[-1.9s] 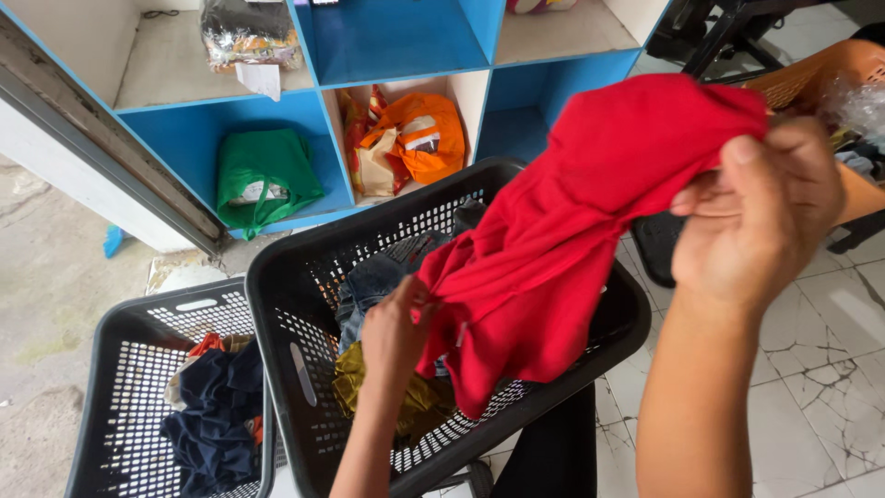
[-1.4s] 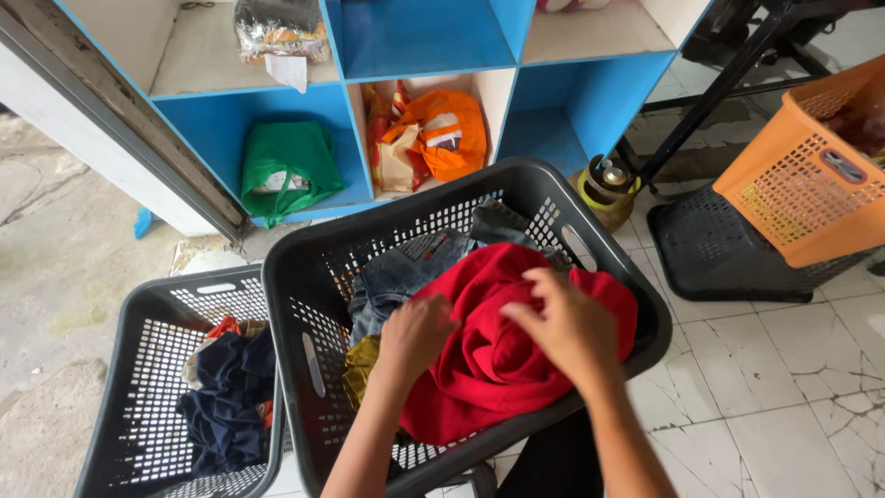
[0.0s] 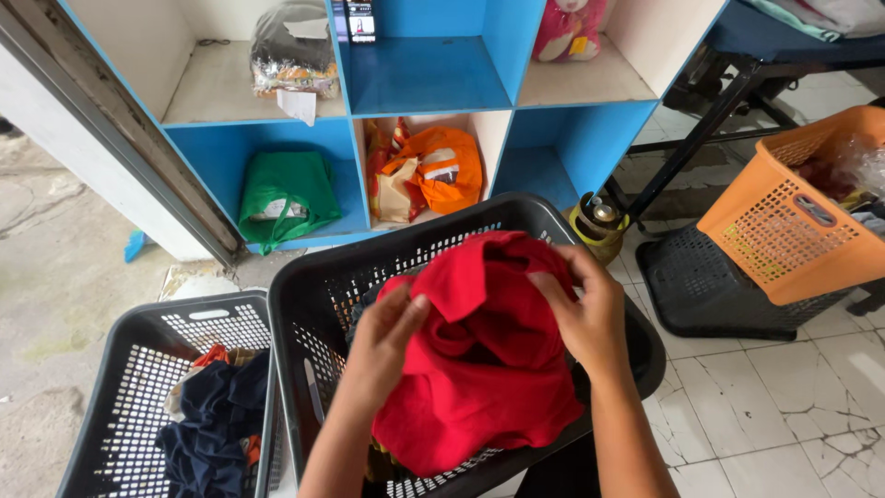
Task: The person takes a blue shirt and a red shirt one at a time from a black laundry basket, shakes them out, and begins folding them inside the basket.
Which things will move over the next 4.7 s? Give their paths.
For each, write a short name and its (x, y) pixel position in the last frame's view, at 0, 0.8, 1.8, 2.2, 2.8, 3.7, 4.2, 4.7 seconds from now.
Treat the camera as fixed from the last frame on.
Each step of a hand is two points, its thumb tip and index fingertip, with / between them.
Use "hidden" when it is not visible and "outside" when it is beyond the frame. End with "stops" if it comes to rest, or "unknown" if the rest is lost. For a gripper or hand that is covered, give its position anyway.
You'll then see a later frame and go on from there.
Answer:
red shirt with white lettering: (477, 353) (515, 317) (462, 367) (467, 365) (457, 348) (395, 336) (429, 307) (409, 330)
left hand: (425, 298)/(432, 300) (477, 371)/(464, 361) (456, 325)/(452, 305) (447, 306)/(431, 273) (379, 277)/(364, 285) (298, 260)/(308, 252) (242, 254)/(275, 237) (330, 259)/(358, 245)
right hand: (534, 273)/(542, 255) (647, 229)/(637, 225) (478, 331)/(495, 287) (512, 332)/(505, 318) (542, 286)/(544, 273) (401, 383)/(415, 376) (562, 223)/(565, 217) (440, 334)/(444, 320)

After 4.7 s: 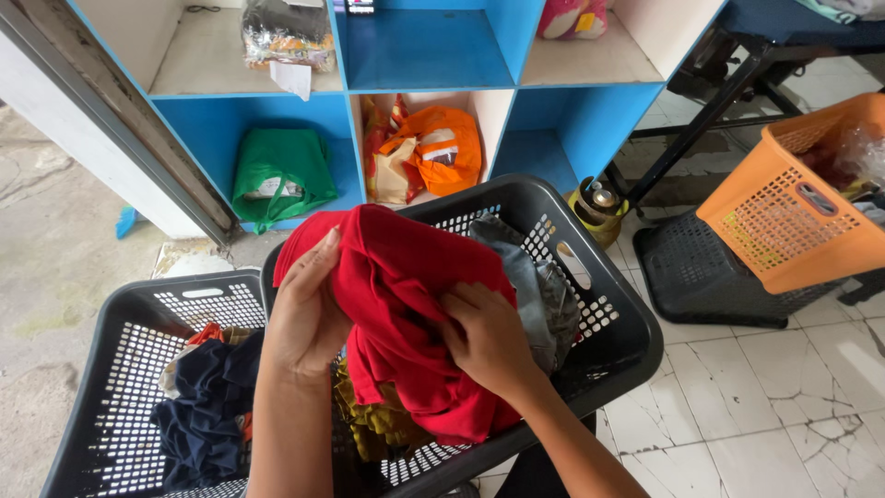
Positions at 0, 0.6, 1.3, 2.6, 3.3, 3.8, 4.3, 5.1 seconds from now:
red shirt with white lettering: (408, 315) (451, 340) (458, 339) (446, 362) (440, 360) (495, 311) (451, 317) (480, 297)
left hand: (327, 241)/(355, 226) (451, 339)/(435, 304) (390, 295)/(400, 298) (437, 330)/(435, 316) (398, 291)/(432, 285) (437, 374)/(422, 329) (371, 225)/(390, 223) (429, 313)/(449, 270)
right hand: (440, 319)/(444, 305) (491, 280)/(471, 271) (493, 278)/(496, 273) (491, 299)/(493, 294) (467, 340)/(481, 312) (650, 225)/(656, 208) (476, 356)/(489, 328) (543, 216)/(560, 182)

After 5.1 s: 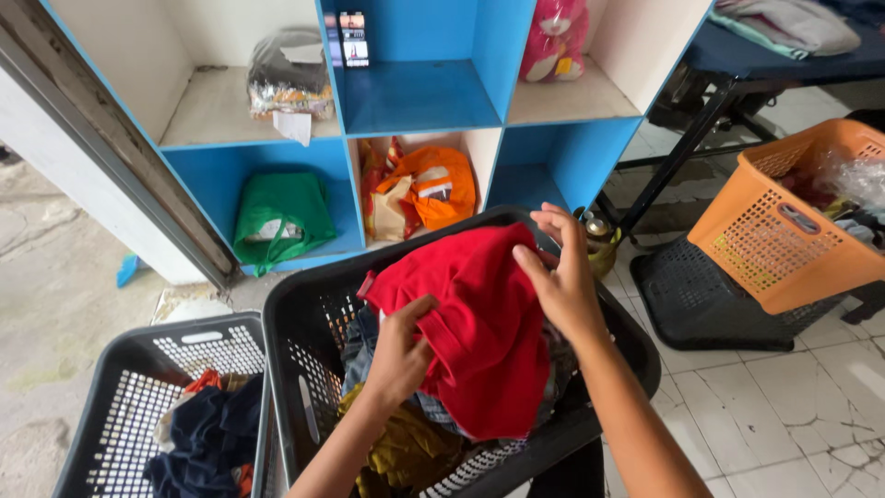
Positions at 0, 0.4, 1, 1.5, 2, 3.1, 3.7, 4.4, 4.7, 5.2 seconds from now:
red shirt with white lettering: (473, 321) (450, 350) (483, 325) (452, 381) (471, 367) (432, 388) (460, 367) (423, 382) (418, 382) (430, 394)
left hand: (426, 340)/(444, 298) (451, 310)/(449, 280) (447, 295)/(460, 297) (461, 354)/(461, 287) (488, 385)/(446, 338) (379, 265)/(398, 267) (453, 368)/(417, 343) (372, 288)/(410, 288) (344, 271)/(397, 272) (399, 311)/(425, 289)
right hand: (526, 242)/(539, 212) (477, 322)/(487, 323) (576, 236)/(564, 244) (469, 344)/(463, 301) (514, 278)/(490, 272) (464, 327)/(457, 306) (531, 277)/(503, 268) (455, 383)/(464, 333) (468, 357)/(480, 350) (456, 339)/(470, 333)

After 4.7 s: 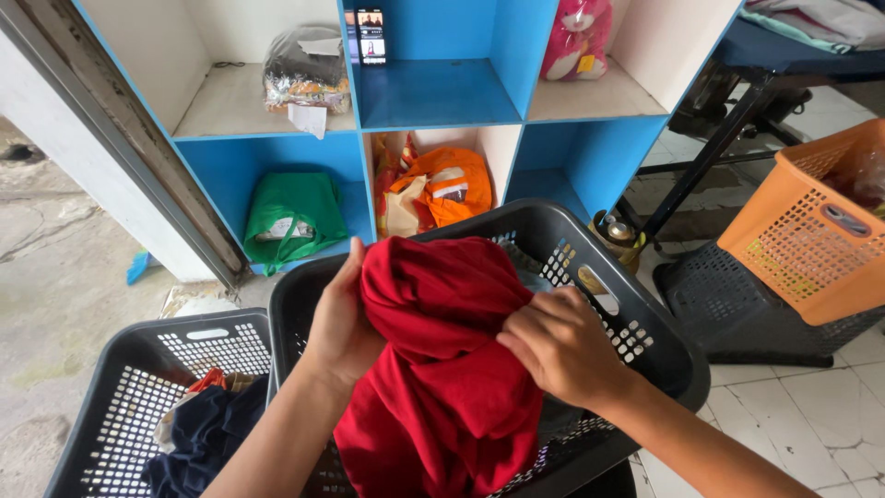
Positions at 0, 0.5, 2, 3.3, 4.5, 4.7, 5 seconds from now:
red shirt with white lettering: (440, 362) (454, 375) (486, 353) (507, 362) (462, 370) (492, 352) (495, 352)
left hand: (362, 239)/(419, 242) (422, 282)/(448, 263) (485, 318)/(457, 242) (505, 357)/(482, 316) (419, 249)/(391, 234) (484, 351)/(440, 330) (484, 353)/(442, 300)
right hand: (495, 338)/(508, 332) (482, 317)/(498, 311) (563, 260)/(563, 260) (570, 322)/(558, 286) (559, 270)/(542, 279) (574, 232)/(559, 232) (578, 215)/(560, 212)

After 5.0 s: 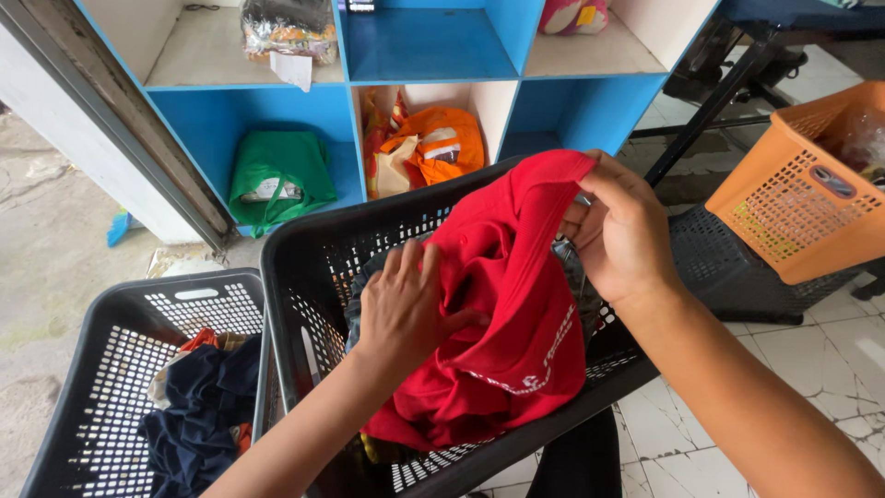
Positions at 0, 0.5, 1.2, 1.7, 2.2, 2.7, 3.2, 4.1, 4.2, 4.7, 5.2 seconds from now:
red shirt with white lettering: (495, 311) (467, 322) (589, 229) (515, 290) (482, 297) (479, 296) (486, 291) (486, 293) (482, 293) (489, 293) (492, 294)
left hand: (483, 313)/(441, 258) (458, 255)/(473, 270) (518, 256)/(461, 190) (460, 199)/(480, 199) (425, 217)/(415, 191) (435, 261)/(449, 273) (421, 239)/(396, 239) (442, 262)/(416, 240) (422, 252)/(399, 226) (472, 287)/(402, 185) (486, 254)/(426, 197)
right hand: (588, 169)/(570, 166) (499, 306)/(519, 190) (742, 62)/(768, 60) (595, 195)/(619, 161) (501, 272)/(511, 256) (477, 250)/(500, 222) (562, 254)/(546, 255) (535, 269)/(528, 280) (540, 264)/(530, 273) (489, 304)/(507, 300) (471, 315)/(485, 293)

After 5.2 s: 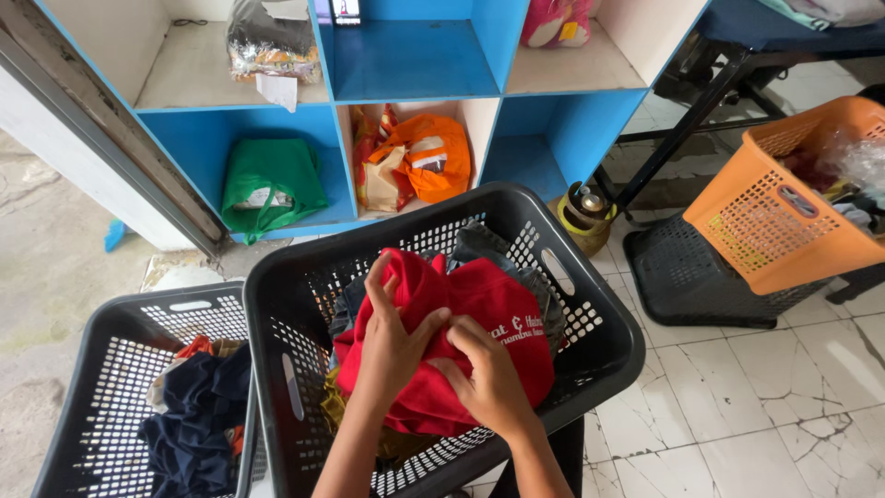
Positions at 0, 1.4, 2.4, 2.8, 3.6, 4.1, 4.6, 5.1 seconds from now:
red shirt with white lettering: (449, 343) (470, 350) (432, 333) (430, 337) (437, 328) (434, 322) (440, 287) (430, 320)
left hand: (444, 307)/(389, 256) (383, 365)/(374, 350) outside/(393, 455) (398, 443)/(396, 439) (426, 358)/(411, 323) (419, 252)/(405, 259) (438, 341)/(427, 303) (429, 374)/(416, 323)
right hand: (431, 362)/(445, 340) (575, 318)/(590, 303) (498, 351)/(513, 325) (493, 348)/(503, 348) (440, 400)/(457, 366) (445, 349)/(461, 343) (500, 194)/(493, 204) (433, 319)/(440, 282)

